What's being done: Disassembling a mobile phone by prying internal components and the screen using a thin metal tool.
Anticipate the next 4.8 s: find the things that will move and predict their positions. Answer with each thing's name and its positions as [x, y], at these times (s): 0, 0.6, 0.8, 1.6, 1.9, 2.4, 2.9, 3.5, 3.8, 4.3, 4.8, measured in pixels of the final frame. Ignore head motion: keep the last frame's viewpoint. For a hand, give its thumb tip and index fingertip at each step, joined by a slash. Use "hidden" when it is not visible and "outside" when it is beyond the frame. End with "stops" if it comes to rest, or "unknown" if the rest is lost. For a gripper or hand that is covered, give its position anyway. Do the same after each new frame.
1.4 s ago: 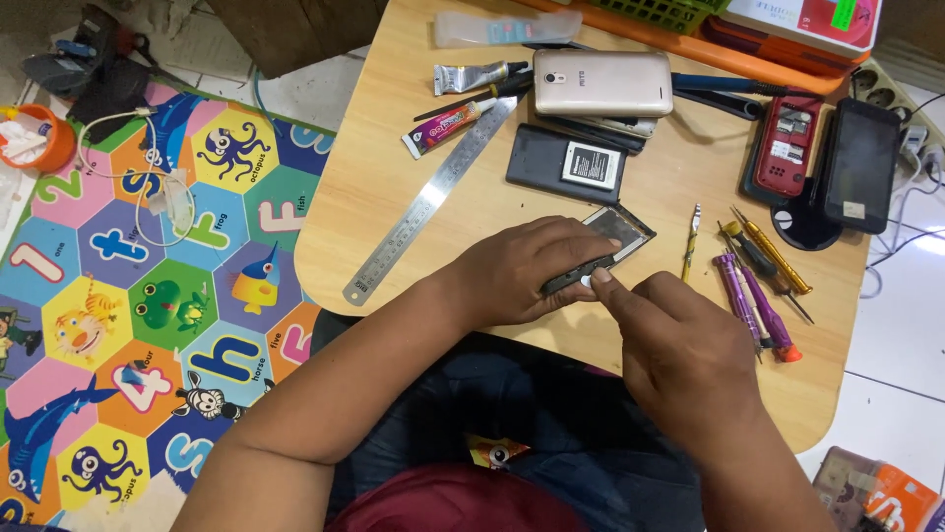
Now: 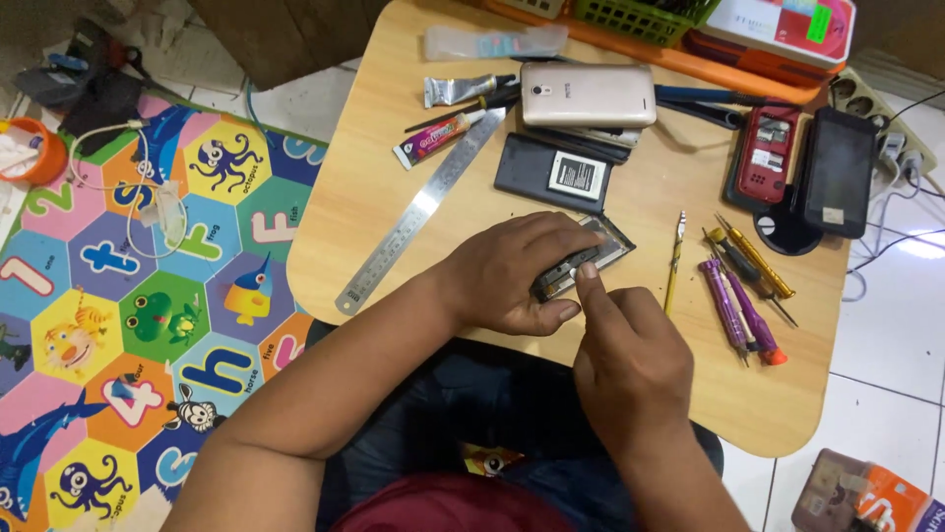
opened phone body: [565, 272] [563, 265] [562, 262] [570, 259] [566, 260] [570, 260] [573, 262] [580, 267] [581, 268] [565, 252] [579, 256]
left hand: [575, 303]/[600, 240] [570, 277]/[594, 235] [566, 272]/[589, 227] [566, 274]/[597, 232] [570, 271]/[594, 236] [574, 275]/[598, 231] [576, 279]/[598, 229] [582, 282]/[599, 235] [586, 280]/[600, 233] [567, 267]/[595, 223] [561, 286]/[607, 227]
right hand: [606, 307]/[585, 271] [646, 308]/[586, 265] [601, 296]/[576, 262] [649, 280]/[599, 263] [594, 259]/[602, 269] [606, 278]/[590, 259] [621, 302]/[592, 270] [624, 293]/[605, 267] [620, 289]/[606, 267] [664, 311]/[657, 271] [699, 306]/[698, 304]

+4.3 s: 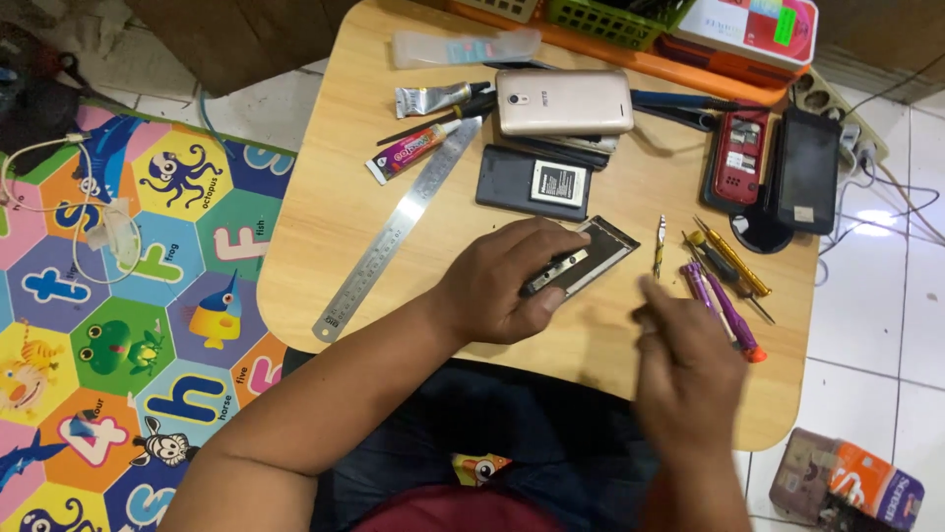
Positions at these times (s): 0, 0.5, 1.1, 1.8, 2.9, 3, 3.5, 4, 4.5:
opened phone body: [554, 272] [568, 276] [549, 249] [554, 244] [556, 247] [555, 249] stops
yellow double-ended pry tool: [657, 263] [657, 263] [657, 282] [645, 341] [621, 355] [615, 341] [690, 329] [703, 368] [697, 363]
left hand: [556, 287]/[582, 241] [552, 309]/[594, 243] [526, 274]/[572, 214] [524, 262]/[579, 221] [527, 267]/[578, 223] [527, 268]/[579, 223] [532, 274]/[580, 227] stops
right hand: [652, 323]/[644, 284] [681, 310]/[680, 308] [659, 282]/[680, 233] [636, 342]/[661, 347] [641, 336]/[742, 239] [614, 342]/[664, 232] [694, 315]/[639, 305] [627, 338]/[632, 316] [612, 316]/[626, 311]

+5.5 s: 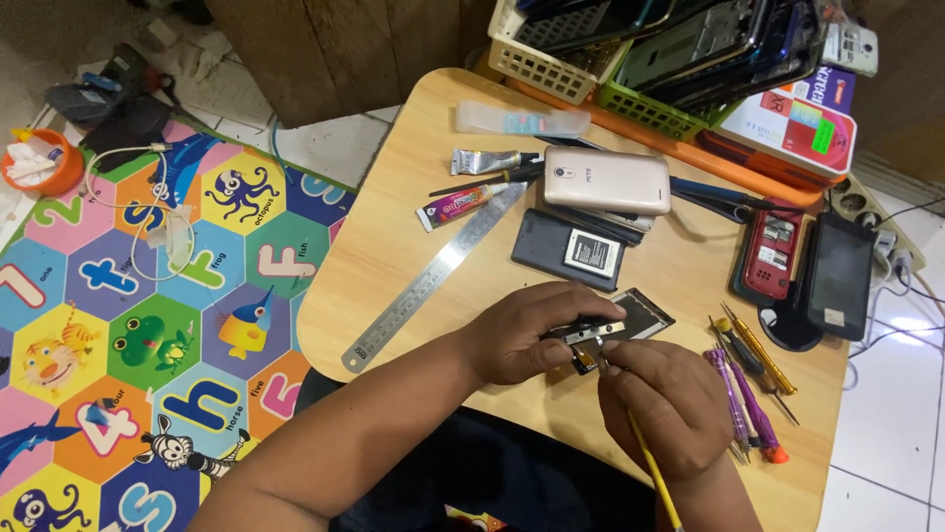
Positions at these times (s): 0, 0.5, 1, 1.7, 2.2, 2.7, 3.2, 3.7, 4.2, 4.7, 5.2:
opened phone body: [588, 331] [585, 334] [584, 337] [582, 336] [585, 337] [586, 334] [590, 338] [593, 336] [598, 337] [607, 329] [596, 324]
yellow double-ended pry tool: [648, 458] [658, 457] [643, 453] [616, 447] [628, 447] [612, 451] [613, 456] [608, 468] [646, 452] [697, 429] [683, 436]
left hand: [564, 349]/[618, 315] [567, 347]/[617, 315] [564, 347]/[615, 319] [565, 351]/[613, 322] [567, 353]/[616, 321] [567, 348]/[614, 317] [567, 352]/[615, 321] [569, 346]/[620, 321] [569, 340]/[621, 324] [577, 334]/[634, 306] [563, 313]/[625, 310]
right hand: [602, 366]/[609, 374] [598, 362]/[607, 367] [597, 361]/[608, 375] [585, 361]/[602, 381] [600, 366]/[610, 376] [587, 353]/[597, 376] [595, 359]/[610, 395] [586, 358]/[604, 391] [606, 360]/[620, 388] [621, 345]/[645, 362] [614, 358]/[634, 312]

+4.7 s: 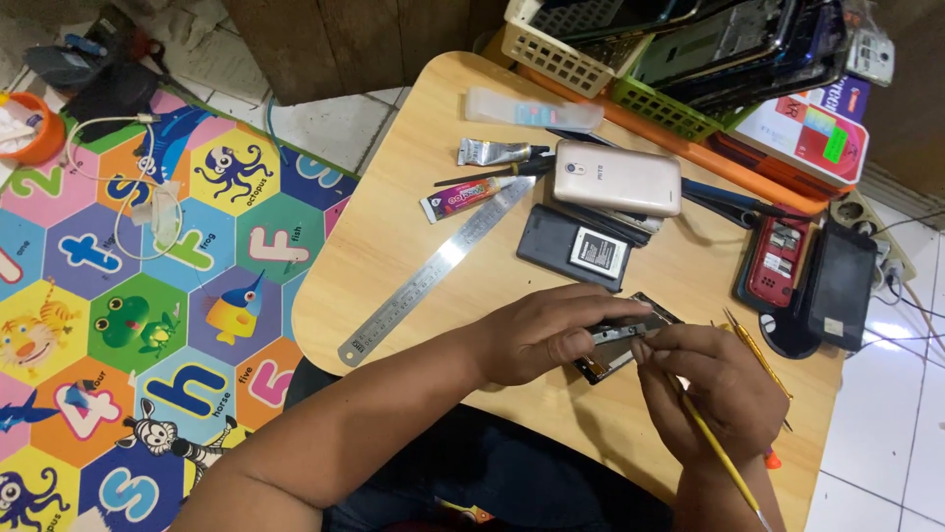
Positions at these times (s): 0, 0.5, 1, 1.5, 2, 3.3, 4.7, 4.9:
opened phone body: [620, 331] [607, 325] [617, 331] [619, 349] [616, 349] [616, 344] [617, 354] [616, 356]
yellow double-ended pry tool: [707, 436] [690, 441] [708, 460] [703, 477] [697, 474] [661, 475] [679, 487] [690, 487]
left hand: [591, 336]/[647, 309] [579, 314]/[637, 311] [592, 330]/[643, 315] [593, 353]/[648, 336] [589, 349]/[644, 334] [593, 349]/[645, 331] [593, 358]/[646, 340] [594, 361]/[647, 343]
right hand: [632, 347]/[657, 366] [621, 359]/[645, 314] [644, 379]/[654, 386] [634, 381]/[642, 384] [632, 376]/[634, 383] [620, 368]/[622, 383] [630, 374]/[631, 394] [632, 379]/[637, 399]

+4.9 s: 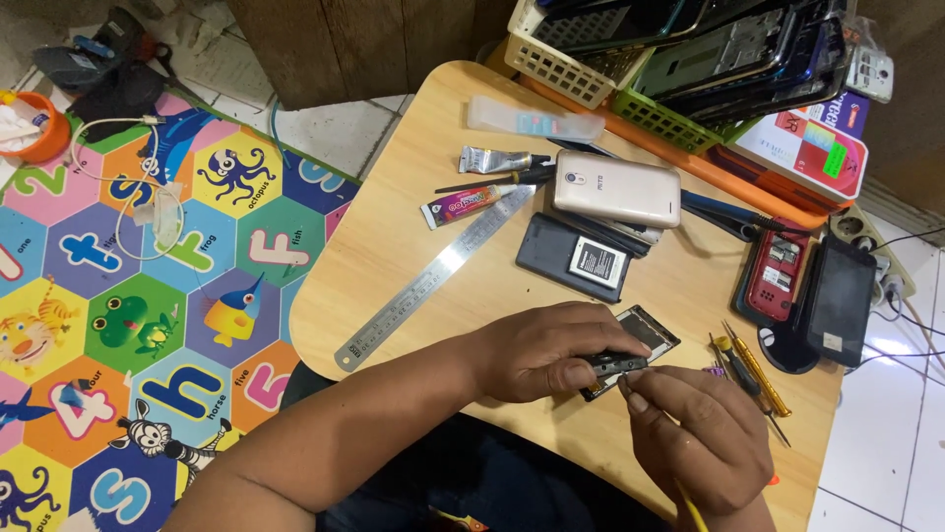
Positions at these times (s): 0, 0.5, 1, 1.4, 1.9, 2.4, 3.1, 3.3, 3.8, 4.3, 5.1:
yellow double-ended pry tool: [687, 499] [692, 500] [697, 491] [701, 490] [683, 496] [679, 511] [665, 516] [671, 519] [665, 520] [626, 495] [657, 493]
left hand: [591, 370]/[645, 353] [590, 368]/[644, 351] [590, 371]/[644, 354] [591, 373]/[644, 356] [588, 376]/[644, 356] [591, 380]/[646, 357] [585, 380]/[643, 356] [586, 381]/[641, 358] [588, 391]/[644, 364] [594, 394]/[649, 369] [598, 370]/[652, 360]
right hand: [629, 389]/[635, 409] [640, 387]/[655, 417] [638, 382]/[663, 422] [637, 383]/[668, 425] [629, 390]/[639, 416] [631, 396]/[643, 421] [616, 401]/[634, 429] [623, 399]/[649, 433] [619, 406]/[639, 437] [621, 410]/[621, 415] [629, 394]/[638, 408]

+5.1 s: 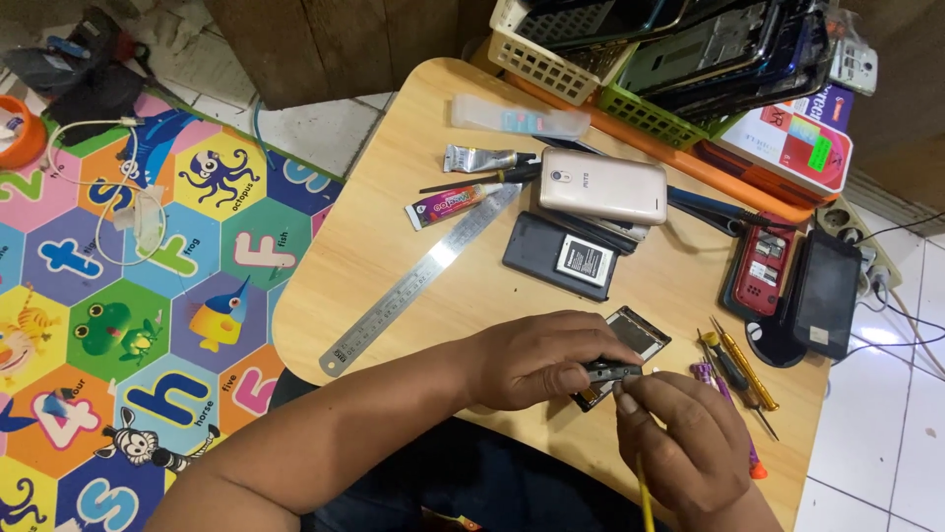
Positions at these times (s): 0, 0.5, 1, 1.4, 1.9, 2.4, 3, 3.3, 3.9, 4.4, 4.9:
opened phone body: [610, 372] [615, 355] [618, 362] [618, 368] [615, 373] [614, 382] [614, 374] [610, 377] [599, 369] [590, 367] [592, 365]
yellow double-ended pry tool: [645, 495] [657, 467] [635, 475] [637, 480] [634, 493] [653, 497] [644, 523] [712, 481] [715, 486] [685, 485] [675, 485]
left hand: [584, 373]/[638, 360] [588, 350]/[641, 346] [591, 361]/[640, 353] [594, 367]/[641, 354] [588, 374]/[643, 360] [588, 390]/[640, 368] [588, 383]/[643, 363] [582, 389]/[639, 363] [586, 420]/[642, 344] [609, 404]/[631, 353] [610, 393]/[636, 351]
right hand: [616, 395]/[625, 409] [641, 377]/[645, 378] [629, 388]/[644, 412] [636, 394]/[649, 418] [623, 400]/[640, 408] [629, 413]/[644, 420] [619, 441]/[636, 463] [638, 424]/[650, 422] [651, 435]/[646, 401] [621, 432]/[625, 421] [613, 440]/[621, 427]

